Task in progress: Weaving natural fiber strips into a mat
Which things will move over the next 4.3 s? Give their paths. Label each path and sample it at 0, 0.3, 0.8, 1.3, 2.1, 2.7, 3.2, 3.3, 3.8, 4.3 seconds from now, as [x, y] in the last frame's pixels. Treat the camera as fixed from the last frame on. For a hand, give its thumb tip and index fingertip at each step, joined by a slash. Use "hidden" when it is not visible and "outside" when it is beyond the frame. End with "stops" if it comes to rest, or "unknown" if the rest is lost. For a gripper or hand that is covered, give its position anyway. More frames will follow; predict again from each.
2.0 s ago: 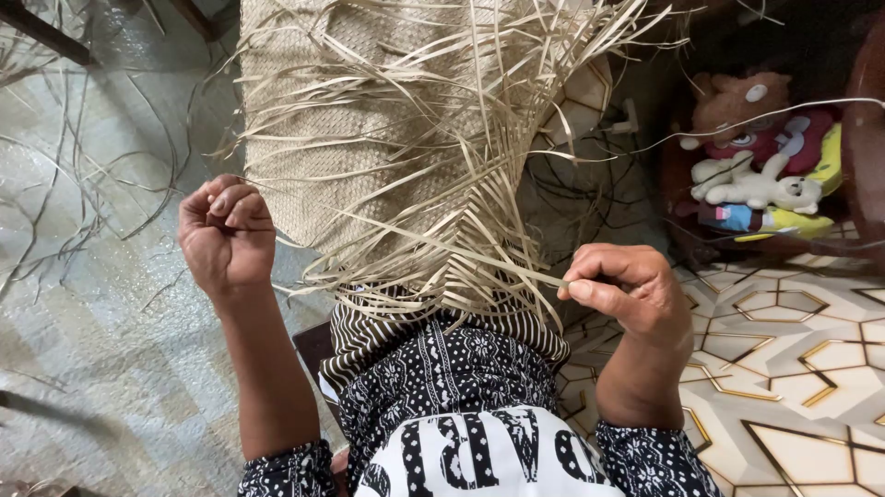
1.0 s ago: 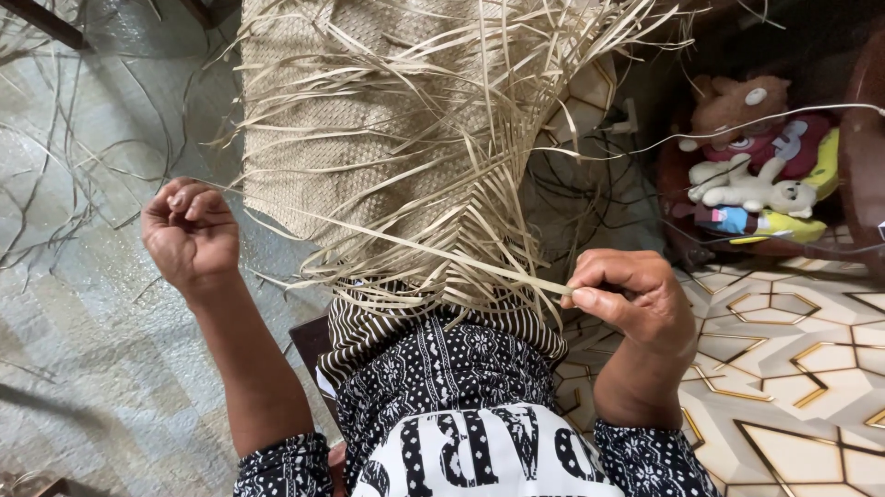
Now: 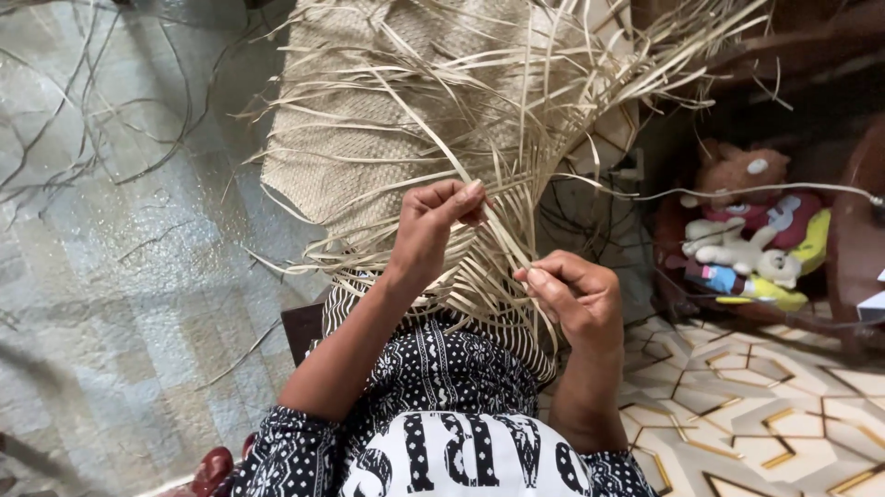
long pale fiber strip: [463, 177] [449, 177] [436, 199] [448, 206] [385, 242] [521, 237] [493, 225] [485, 224] [439, 233] [462, 226]
left hand: [483, 188]/[485, 207] [451, 163]/[456, 176] [363, 135]/[369, 146] [343, 126]/[349, 140] [250, 124]/[264, 130] [511, 256]/[510, 257] [485, 239]/[488, 251] [482, 240]/[489, 248] [423, 249]/[432, 258] [453, 241]/[463, 250]
right hand: [536, 267]/[519, 280] [539, 276]/[531, 277] [563, 298]/[557, 302] [589, 299]/[576, 307] [621, 441]/[583, 428] [529, 217]/[528, 217] [492, 237]/[486, 233] [485, 232]/[478, 234] [448, 226]/[442, 236] [460, 233]/[456, 231]

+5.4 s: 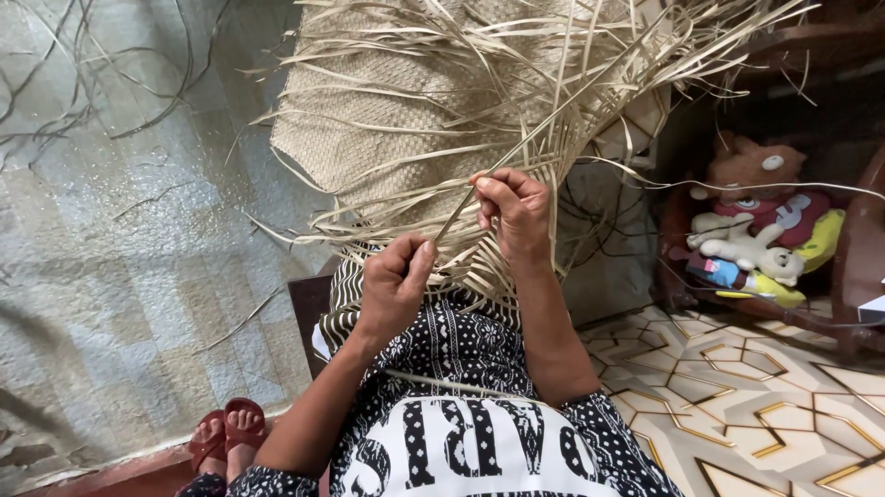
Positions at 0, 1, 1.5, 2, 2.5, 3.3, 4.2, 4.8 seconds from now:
long pale fiber strip: [473, 191] [492, 217] [504, 232] [439, 283] [477, 274] [569, 251] [527, 285] [579, 243]
left hand: [430, 248]/[440, 259] [389, 320]/[399, 330] [378, 323]/[384, 333] [431, 291]/[440, 296] [455, 298]/[466, 309] [487, 333]/[489, 351] [493, 300]/[501, 296] [552, 287]/[560, 296]
right hand: [480, 180]/[476, 181] [613, 87]/[608, 98] [821, 71]/[810, 64] [454, 290]/[436, 279] [493, 254]/[486, 252] [655, 175]/[640, 173] [551, 265]/[535, 254] [602, 209]/[592, 217]

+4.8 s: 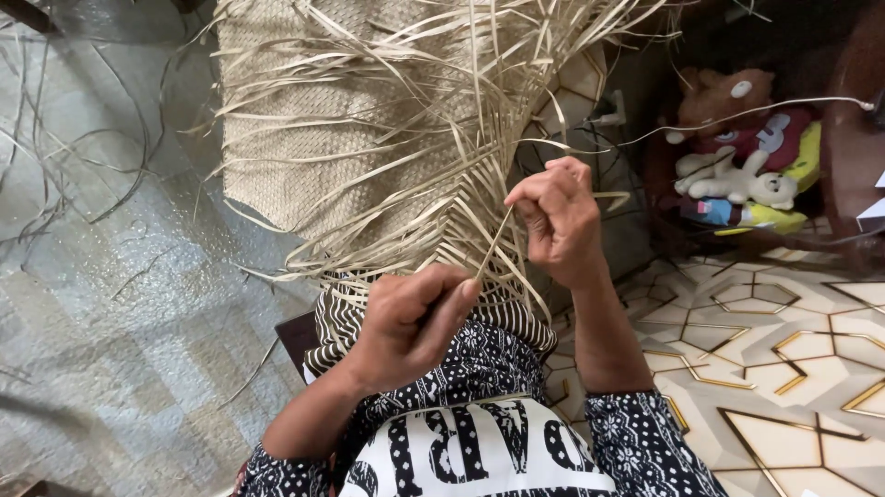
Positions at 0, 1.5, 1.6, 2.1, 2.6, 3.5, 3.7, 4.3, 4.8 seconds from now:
long pale fiber strip: [495, 242] [486, 258] [527, 203] [453, 208] [305, 231] [332, 213] [342, 218] [338, 236] [420, 247]
left hand: [469, 294]/[480, 301] [451, 280]/[475, 266] [496, 266]/[512, 257] [454, 245]/[458, 245] [241, 215]/[272, 226] [86, 192]/[91, 214] [75, 201]/[84, 223] [40, 232]/[37, 254] [95, 189]/[56, 206]
right hand: [516, 200]/[512, 209] [565, 210]/[520, 216] [523, 226]/[485, 217] [451, 259]/[437, 261] [487, 259]/[478, 262] [601, 225]/[594, 235] [610, 225]/[602, 234] [633, 231]/[625, 238] [636, 269]/[625, 273]

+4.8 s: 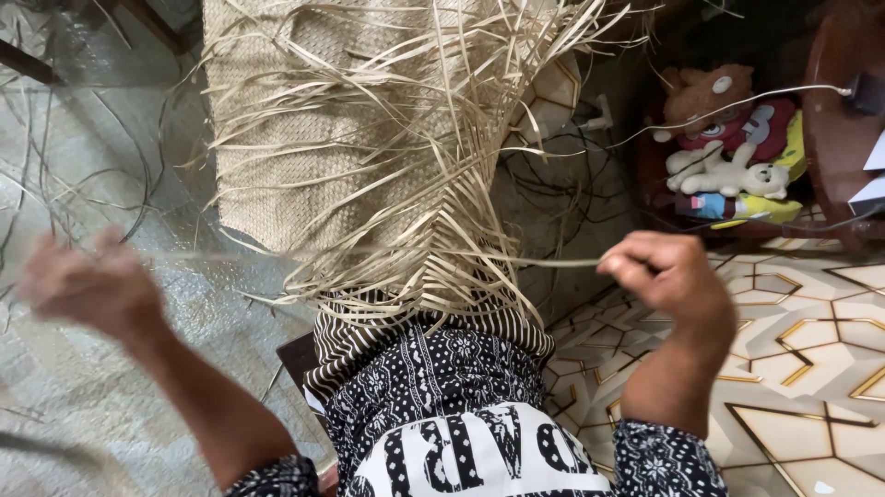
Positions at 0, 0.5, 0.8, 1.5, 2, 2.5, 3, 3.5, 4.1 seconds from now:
long pale fiber strip: [401, 257] [493, 284] [499, 270] [561, 247] [494, 260] [460, 149] [497, 155] [456, 150] [434, 134]
left hand: [89, 223]/[53, 241] [471, 297]/[472, 295] [456, 270]/[461, 284] [448, 275]/[457, 289] [471, 280]/[470, 282] [296, 73]/[294, 81] [500, 202]/[499, 192] [496, 178]/[495, 188] [493, 165]/[486, 179]
right hand: [610, 263]/[601, 268] [532, 281]/[530, 293] [550, 264]/[554, 285] [728, 217]/[727, 232] [535, 257]/[531, 220] [588, 223]/[585, 227] [524, 206]/[519, 204] [498, 204]/[494, 203] [508, 195]/[505, 196]

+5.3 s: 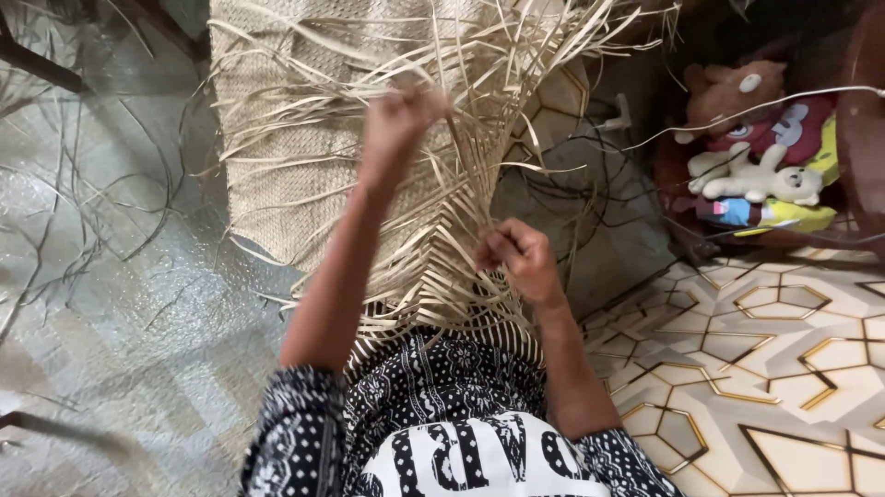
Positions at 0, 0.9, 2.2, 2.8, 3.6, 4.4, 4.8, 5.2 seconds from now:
long pale fiber strip: [449, 124] [432, 101] [424, 135] [418, 139] [439, 125] [447, 114] stops
left hand: [447, 100]/[436, 118] [461, 130]/[464, 137] [459, 173]/[459, 176] [449, 177]/[448, 179] [479, 163]/[475, 162] [466, 191]/[466, 183] [475, 173]/[472, 167] [479, 208]/[486, 201]
right hand: [490, 236]/[482, 246] [479, 175]/[486, 157] [526, 205]/[530, 202] [470, 177]/[471, 177] [481, 171]/[480, 167] [483, 164]/[483, 165] [494, 161]/[495, 157] [480, 170]/[483, 163]

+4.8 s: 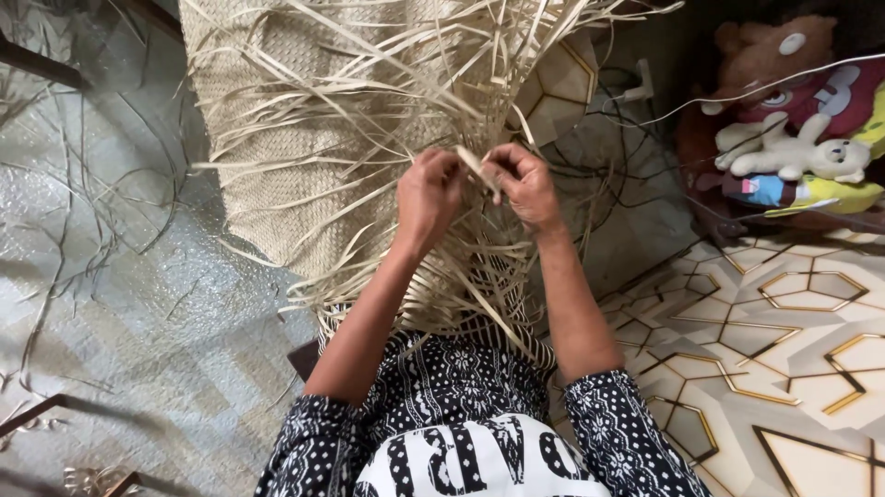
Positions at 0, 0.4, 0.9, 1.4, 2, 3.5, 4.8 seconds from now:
partly woven fiber mat: [351, 141] [350, 141] [347, 142] [347, 144] [339, 145] [327, 159] [333, 156]
left hand: [465, 176]/[461, 170] [468, 217]/[475, 209] [466, 221]/[473, 210] [467, 222]/[475, 210] [465, 222]/[474, 211] stops
right hand: [482, 165]/[484, 161] [467, 176]/[470, 169] [465, 184]/[468, 179] [469, 179]/[470, 176] [467, 185]/[468, 180] stops

